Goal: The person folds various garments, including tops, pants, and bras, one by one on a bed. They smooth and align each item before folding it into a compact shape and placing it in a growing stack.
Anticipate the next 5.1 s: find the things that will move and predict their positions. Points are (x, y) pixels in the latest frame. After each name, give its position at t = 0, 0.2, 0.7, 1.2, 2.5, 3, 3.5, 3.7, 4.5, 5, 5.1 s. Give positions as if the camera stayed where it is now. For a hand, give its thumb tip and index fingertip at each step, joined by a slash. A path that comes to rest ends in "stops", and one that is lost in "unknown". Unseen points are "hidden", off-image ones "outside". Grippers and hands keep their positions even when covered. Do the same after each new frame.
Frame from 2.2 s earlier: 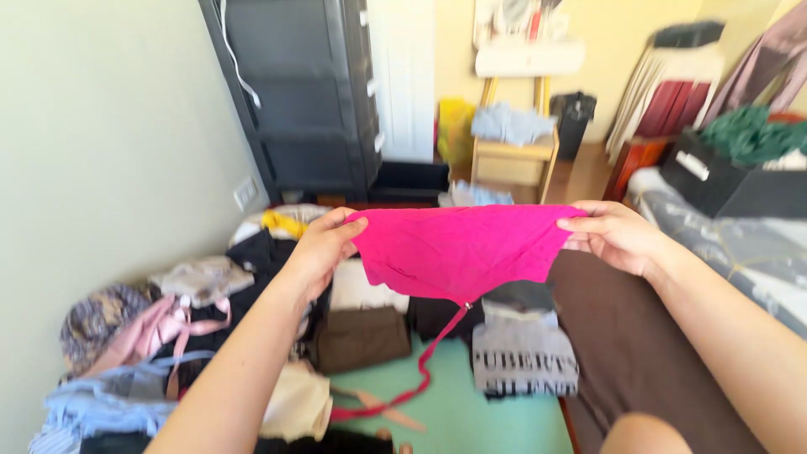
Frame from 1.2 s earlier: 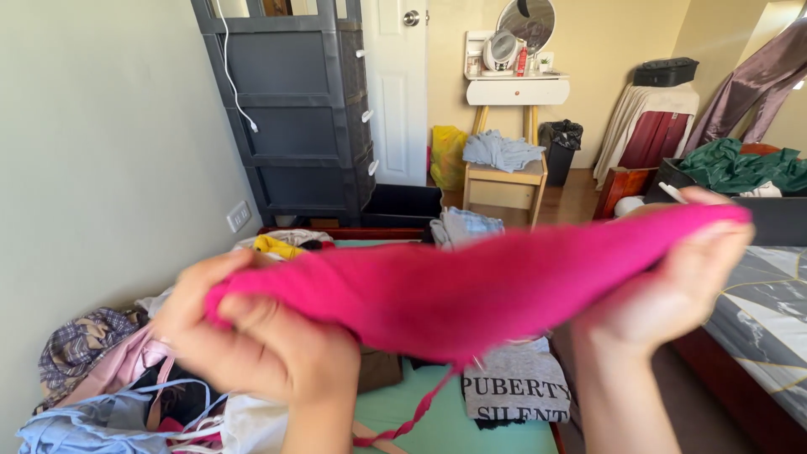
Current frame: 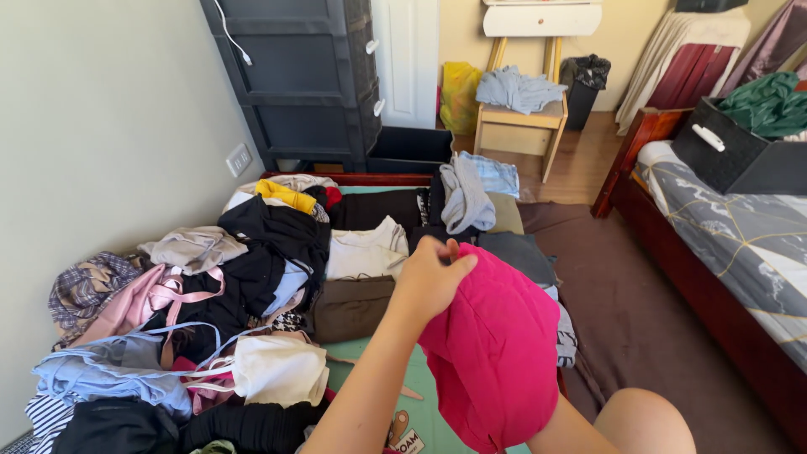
bright pink halter top: (492, 343) (489, 351) (455, 315) (463, 296) (280, 223) (434, 332) (452, 348) (442, 347) (447, 363) (432, 365) (430, 365)
left hand: (474, 258)/(447, 257) (473, 298)/(455, 293) (435, 281)/(443, 275) (439, 273)/(450, 267) (219, 215)/(252, 193) (399, 328)/(419, 317) (444, 367)/(436, 355) (465, 343)/(457, 315) (425, 335)/(407, 340) (395, 336)/(386, 341) (393, 345)/(384, 346)
right hand: (502, 304)/(469, 299) (500, 318)/(463, 311) (540, 280)/(471, 290) (513, 259)/(486, 259) (717, 262)/(714, 256) unknown

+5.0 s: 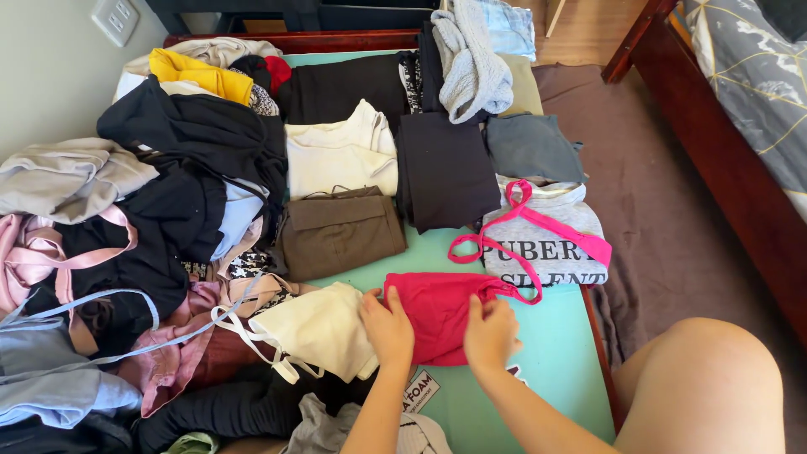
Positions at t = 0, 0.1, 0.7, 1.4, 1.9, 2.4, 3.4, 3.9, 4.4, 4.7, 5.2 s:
bright pink halter top: (439, 315) (436, 318) (439, 322) (441, 319) (436, 314) (440, 317) (440, 343) (446, 362) (452, 377) (481, 411) (481, 404)
left hand: (391, 288)/(379, 292) (390, 301)/(376, 300) (394, 357)/(381, 349) (389, 281)/(387, 289) (430, 299)/(424, 266) (426, 301)/(412, 270) (544, 312)/(532, 304) (505, 338)/(497, 336) (499, 348)/(492, 338) (490, 286)/(457, 229) (519, 270)/(527, 259)
right hand: (474, 300)/(483, 313) (477, 315)/(483, 326) (476, 342)/(481, 349) (483, 303)/(484, 314) (438, 300)/(437, 279) (452, 308)/(462, 275) (550, 252)/(539, 238) (685, 43)/(679, 26) outside (700, 141)/(647, 90) (741, 126)/(675, 97)

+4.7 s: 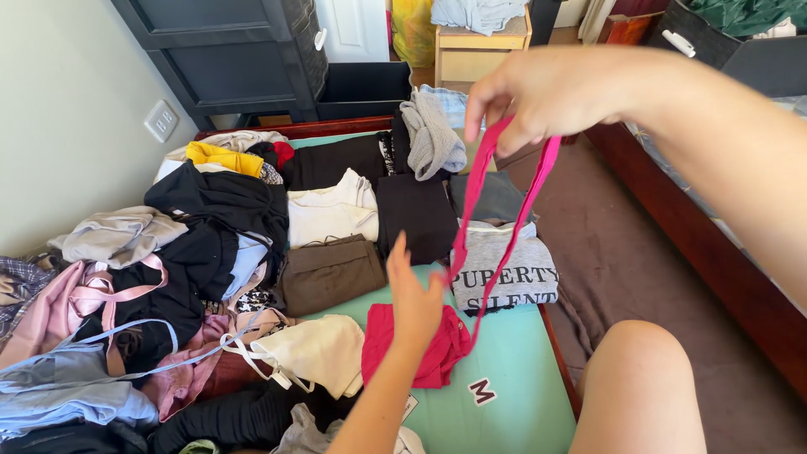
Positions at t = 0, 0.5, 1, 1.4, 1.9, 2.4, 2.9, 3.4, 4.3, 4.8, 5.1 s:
bright pink halter top: (422, 351) (424, 348) (431, 343) (433, 343) (410, 330) (425, 347) (423, 341) (429, 344) (408, 338) stops
left hand: (439, 279)/(410, 238) (454, 262)/(462, 257) (465, 215)/(477, 206) (491, 237)/(488, 219) (489, 276)/(483, 263) (481, 254)/(479, 254) (447, 243)/(444, 244) (482, 254)/(478, 248) (372, 317)/(375, 309) (386, 302)/(373, 313) (385, 296)/(394, 314)
right hand: (493, 158)/(471, 137) (519, 150)/(491, 139) (521, 100)/(505, 86) (510, 33)/(498, 28) (511, 35)/(500, 35) (497, 98)/(472, 85) (524, 276)/(520, 267) (455, 293)/(461, 265) (437, 324)/(432, 301) (415, 328)/(416, 297) (414, 339)/(416, 306)

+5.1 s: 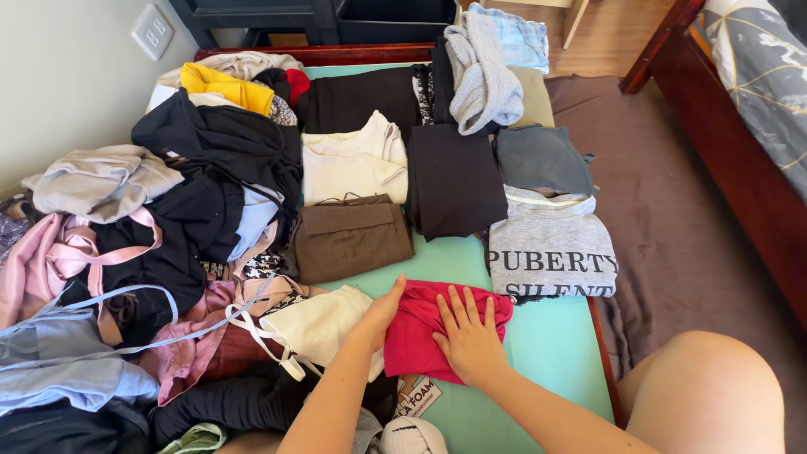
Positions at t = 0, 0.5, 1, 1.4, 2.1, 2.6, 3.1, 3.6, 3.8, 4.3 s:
bright pink halter top: (429, 330) (461, 329) (497, 336) (493, 323) (502, 331) (481, 357) (373, 226) (341, 226) stops
left hand: (403, 279)/(412, 296) (454, 289)/(442, 279) (503, 312)/(492, 293) (487, 327)/(467, 292) (515, 359)/(500, 316) (476, 324)/(472, 316) (345, 217)/(357, 212) (315, 238)/(330, 235) (310, 247)/(318, 253) (347, 234)/(339, 213)
right hand: (435, 335)/(441, 296) (463, 320)/(463, 292) (518, 301)/(506, 298) (502, 307)/(507, 303) (517, 318)/(522, 312) (489, 310)/(480, 311) (370, 199)/(368, 202) (327, 197)/(331, 198) (348, 193)/(346, 177) (352, 240)/(349, 211)

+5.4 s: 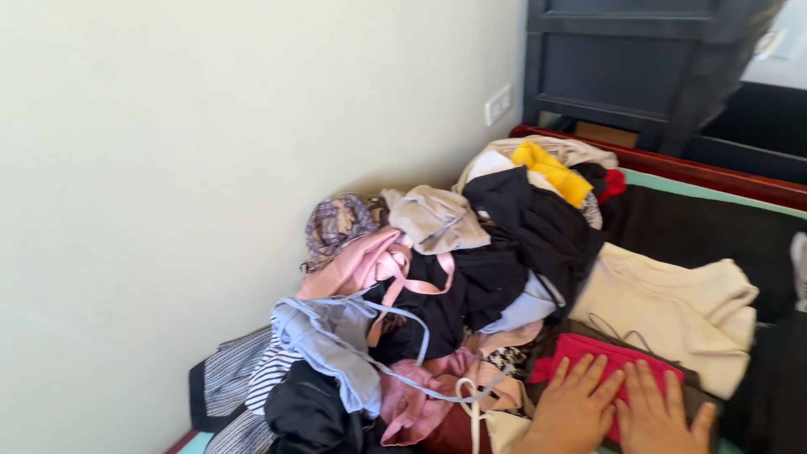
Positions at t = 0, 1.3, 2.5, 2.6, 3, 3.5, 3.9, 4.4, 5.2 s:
bright pink halter top: (612, 378) (586, 377) stops
light blue strappy top: (328, 347) (370, 355) outside outside outside outside outside (643, 408) (596, 373)
left hand: (609, 409)/(607, 368) (329, 348)/(339, 325) outside outside outside outside outside (624, 380)/(627, 379) (573, 333)/(538, 316)
right hand: (614, 399)/(627, 361) (383, 383)/(384, 359) outside outside outside outside outside (746, 424)/(707, 412) (662, 372)/(689, 381)

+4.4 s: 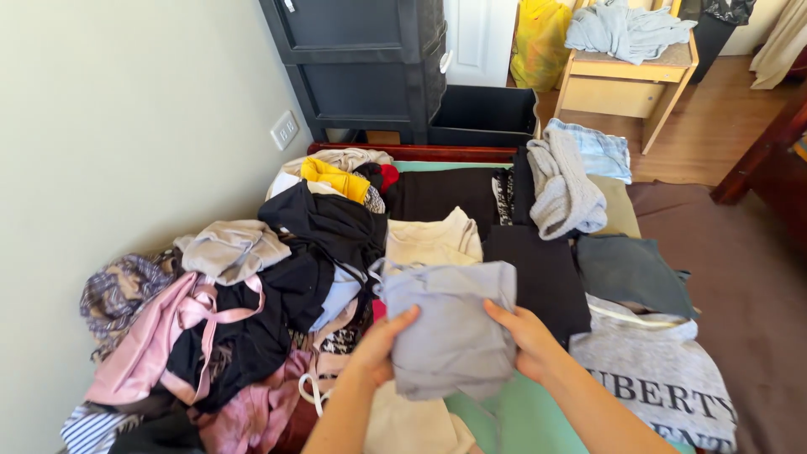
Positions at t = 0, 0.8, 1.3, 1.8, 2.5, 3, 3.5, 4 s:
light blue strappy top: (450, 328) (423, 314) (492, 355) (731, 383) (694, 371) (538, 434) (548, 442) outside
left hand: (414, 312)/(427, 311) (392, 294)/(369, 293) (437, 306)/(447, 301) (561, 414)/(510, 281) (561, 405)/(557, 416) (446, 400)/(450, 400) (438, 419)/(436, 409) (417, 433)/(425, 425)
right hand: (490, 306)/(477, 309) (456, 296)/(475, 295) (532, 337)/(517, 322) (797, 344)/(724, 301) (778, 354)/(724, 310) outside/(586, 424) outside/(558, 417) (484, 430)/(490, 433)

